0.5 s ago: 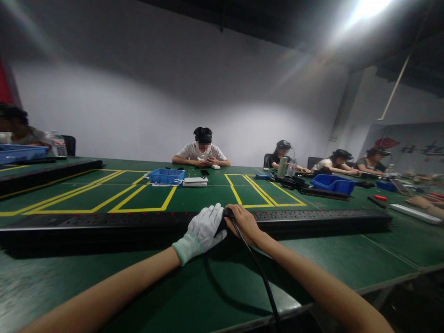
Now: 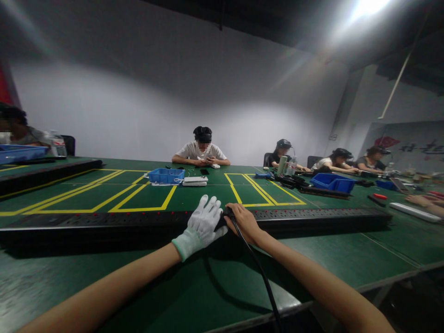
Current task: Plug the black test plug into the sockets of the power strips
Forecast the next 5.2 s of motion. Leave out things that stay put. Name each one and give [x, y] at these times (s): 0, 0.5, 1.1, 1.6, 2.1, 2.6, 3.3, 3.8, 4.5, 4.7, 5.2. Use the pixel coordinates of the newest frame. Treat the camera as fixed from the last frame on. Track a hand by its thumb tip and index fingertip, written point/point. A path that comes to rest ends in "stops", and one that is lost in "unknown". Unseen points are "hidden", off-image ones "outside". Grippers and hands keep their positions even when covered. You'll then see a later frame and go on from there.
black test plug with cable: [228, 213] [228, 212] [260, 185] [223, 207] [218, 212] [220, 215] [240, 215] stops
long black power strip: [209, 227] [209, 227] [209, 227] [209, 227] [209, 227] [209, 225] [237, 225] stops
left hand: [226, 226]/[224, 211] [224, 229]/[223, 210] [225, 227]/[224, 210] [211, 227]/[209, 210] [210, 226]/[208, 211] [211, 227]/[209, 209] [236, 228]/[233, 211] [237, 229]/[235, 213] stops
right hand: [227, 217]/[225, 208] [227, 217]/[225, 208] [256, 188]/[260, 179] [218, 210]/[216, 204] [213, 216]/[213, 206] [214, 224]/[219, 201] [240, 223]/[240, 199] [241, 224]/[240, 200] [238, 215]/[234, 206] stops

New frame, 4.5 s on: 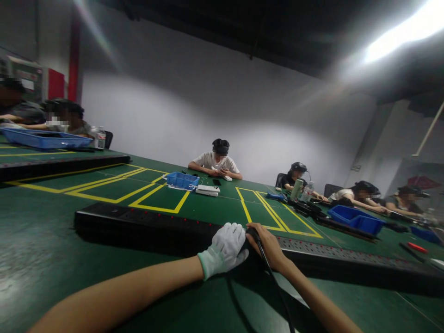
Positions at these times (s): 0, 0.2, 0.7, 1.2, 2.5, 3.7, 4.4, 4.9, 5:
left hand: [247, 249]/[245, 235] [247, 249]/[246, 233] [247, 249]/[246, 234] [247, 249]/[245, 235] [247, 250]/[247, 230] [246, 250]/[246, 226] [248, 249]/[250, 222] [247, 250]/[246, 232] [247, 249]/[246, 232]

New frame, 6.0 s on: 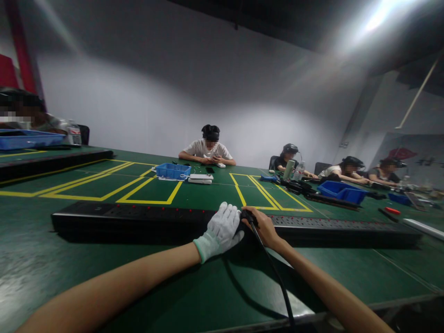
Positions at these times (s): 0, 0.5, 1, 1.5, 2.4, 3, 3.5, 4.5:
black test plug with cable: [247, 216] [248, 217] [273, 200] [257, 208] [238, 203] [235, 201] [232, 203] [228, 219]
left hand: [242, 231]/[240, 213] [242, 230]/[241, 213] [242, 232]/[242, 213] [225, 229]/[224, 210] [222, 228]/[221, 211] stops
right hand: [245, 219]/[243, 209] [245, 219]/[245, 210] [267, 196]/[270, 193] [251, 209]/[253, 202] [231, 206]/[232, 204] [230, 206]/[231, 206] [226, 210]/[228, 206] [229, 223]/[225, 209]

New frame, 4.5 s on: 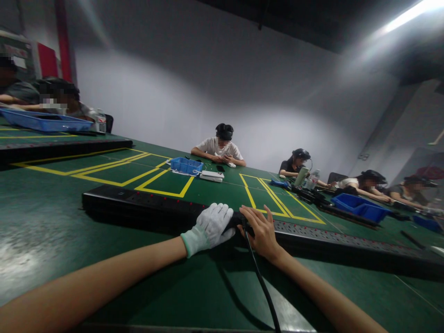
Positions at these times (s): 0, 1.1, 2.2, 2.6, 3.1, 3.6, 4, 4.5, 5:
black test plug with cable: [241, 220] [247, 216] [249, 218] [247, 218] [248, 218] [249, 218] [249, 217] [287, 188] [245, 200]
left hand: [233, 228]/[232, 211] [232, 229]/[233, 211] [239, 232]/[240, 215] [239, 233]/[240, 213] [242, 230]/[241, 213] [242, 230]/[240, 213] [243, 229]/[240, 213] [240, 231]/[240, 211] [227, 225]/[217, 210]
right hand: [242, 224]/[239, 210] [246, 220]/[244, 208] [245, 223]/[244, 213] [245, 223]/[243, 211] [245, 220]/[243, 211] [245, 220]/[243, 211] [245, 219]/[244, 209] [280, 190]/[284, 180] [242, 203]/[241, 195]

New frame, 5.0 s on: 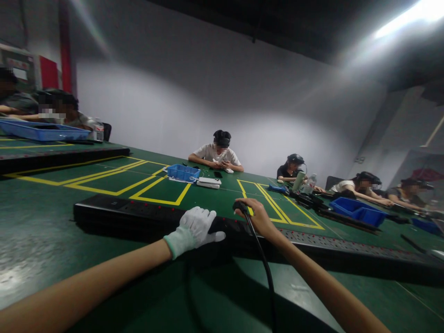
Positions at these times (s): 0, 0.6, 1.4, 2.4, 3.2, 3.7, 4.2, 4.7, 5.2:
black test plug with cable: [241, 207] [233, 219] [235, 226] [252, 227] stops
long black power strip: [249, 239] [249, 239] [247, 240] [267, 243] stops
left hand: [223, 233]/[212, 218] [222, 234]/[212, 217] [222, 234]/[212, 217] [247, 239]/[231, 223] [242, 241]/[243, 225] stops
right hand: [237, 210]/[236, 201] [227, 221]/[226, 212] [228, 234]/[231, 206] [255, 243]/[254, 215] [247, 230]/[244, 219] stops

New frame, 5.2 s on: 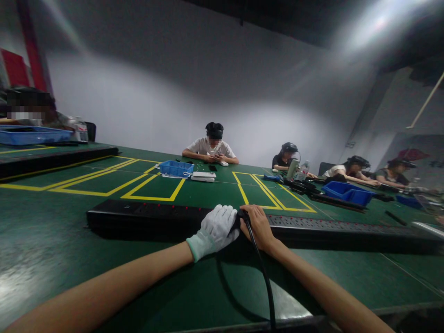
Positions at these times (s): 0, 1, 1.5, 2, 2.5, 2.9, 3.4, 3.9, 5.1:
black test plug with cable: [243, 216] [243, 214] [246, 215] [285, 186] [234, 207] [229, 208] [229, 216] stops
left hand: [237, 229]/[237, 214] [235, 230]/[237, 212] [235, 230]/[237, 212] [235, 231]/[232, 209] [218, 226]/[216, 207] [218, 226]/[215, 207] [221, 227]/[223, 210] stops
right hand: [243, 219]/[239, 210] [243, 219]/[240, 210] [241, 219]/[241, 210] [281, 185]/[287, 179] [228, 210]/[229, 201] [226, 212]/[226, 205] [228, 225]/[227, 206] stops

